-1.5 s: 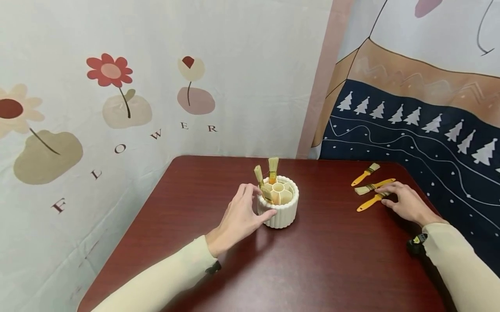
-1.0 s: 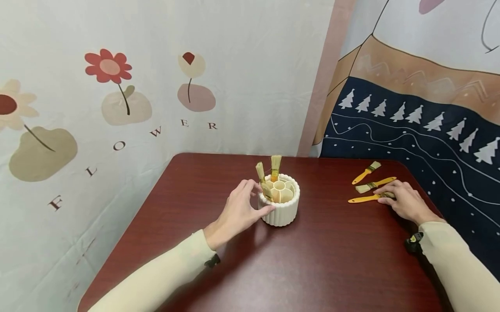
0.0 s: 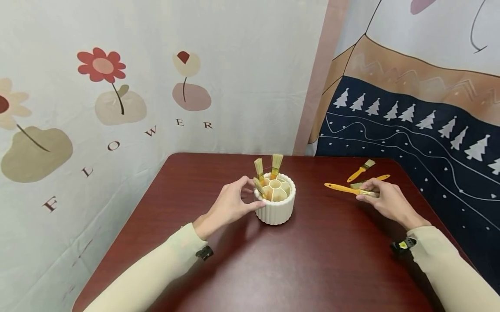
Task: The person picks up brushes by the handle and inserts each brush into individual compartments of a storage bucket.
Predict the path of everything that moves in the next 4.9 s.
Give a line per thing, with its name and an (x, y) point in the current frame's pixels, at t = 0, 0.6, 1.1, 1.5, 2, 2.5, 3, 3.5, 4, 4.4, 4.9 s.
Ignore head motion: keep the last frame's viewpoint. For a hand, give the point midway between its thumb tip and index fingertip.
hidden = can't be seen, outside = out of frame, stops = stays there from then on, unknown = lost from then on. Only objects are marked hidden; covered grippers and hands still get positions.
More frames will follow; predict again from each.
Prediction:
yellow-handled paintbrush: (352, 191) (344, 183) (338, 179) (333, 175) (319, 173) (306, 173) (293, 178) (287, 183) (281, 188) (277, 192) (275, 194)
right hand: (352, 194) (341, 184) (337, 179) (329, 174) (315, 167) (301, 171) (289, 176) (281, 183) (273, 192) (270, 197) (269, 201)

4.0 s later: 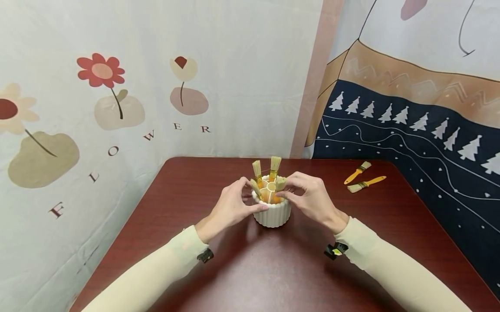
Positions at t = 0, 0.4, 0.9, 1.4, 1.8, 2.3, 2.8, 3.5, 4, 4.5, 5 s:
yellow-handled paintbrush: (279, 190) (274, 193) (273, 196) (272, 196) (270, 195) (266, 195) (257, 192) stops
right hand: (271, 193) (268, 198) (267, 203) (268, 205) (266, 203) (271, 196) (285, 187) (314, 175) (333, 175) (351, 177) (357, 183)

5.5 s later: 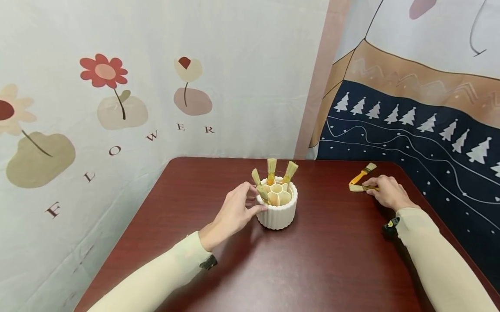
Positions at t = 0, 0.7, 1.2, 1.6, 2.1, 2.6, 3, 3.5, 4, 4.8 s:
yellow-handled paintbrush: (370, 188) (369, 188) (365, 183) (358, 177) (348, 176) (337, 172) (329, 170) (320, 171) (314, 170) (301, 175)
right hand: (361, 188) (361, 187) (357, 181) (350, 174) (339, 171) (329, 168) (323, 167) (315, 169) (308, 170) (295, 174)

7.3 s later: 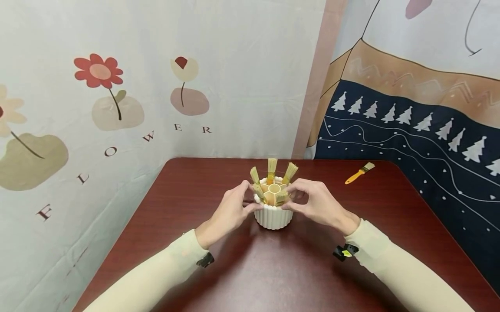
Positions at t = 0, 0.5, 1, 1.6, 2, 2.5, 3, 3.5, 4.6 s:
yellow-handled paintbrush: (281, 198) (271, 200) stops
yellow-handled paintbrush: (359, 173) (359, 173) (359, 173) (360, 174) (359, 174) (357, 183) (360, 185) (356, 183) (346, 178)
right hand: (277, 203) (297, 192) (326, 178) (346, 179) (346, 180) (344, 184) (355, 185) (352, 184) (341, 179)

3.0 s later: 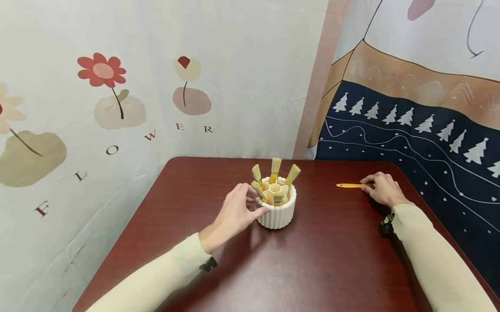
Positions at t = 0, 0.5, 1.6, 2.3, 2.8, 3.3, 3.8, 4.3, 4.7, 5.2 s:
yellow-handled paintbrush: (361, 185) (357, 183) (348, 178) (344, 177) (343, 174) (342, 174) (336, 173) (325, 173) (311, 176) (300, 181)
right hand: (356, 186) (353, 185) (342, 180) (340, 176) (338, 174) (336, 171) (333, 171) (321, 170) (307, 174) (295, 184)

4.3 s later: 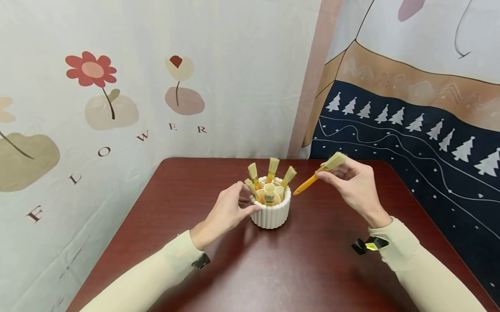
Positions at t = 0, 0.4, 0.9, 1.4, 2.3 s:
yellow-handled paintbrush: (320, 173) (306, 176) (296, 182) (291, 189) (288, 191)
right hand: (315, 170) (302, 174) (290, 184) (285, 193) (280, 197)

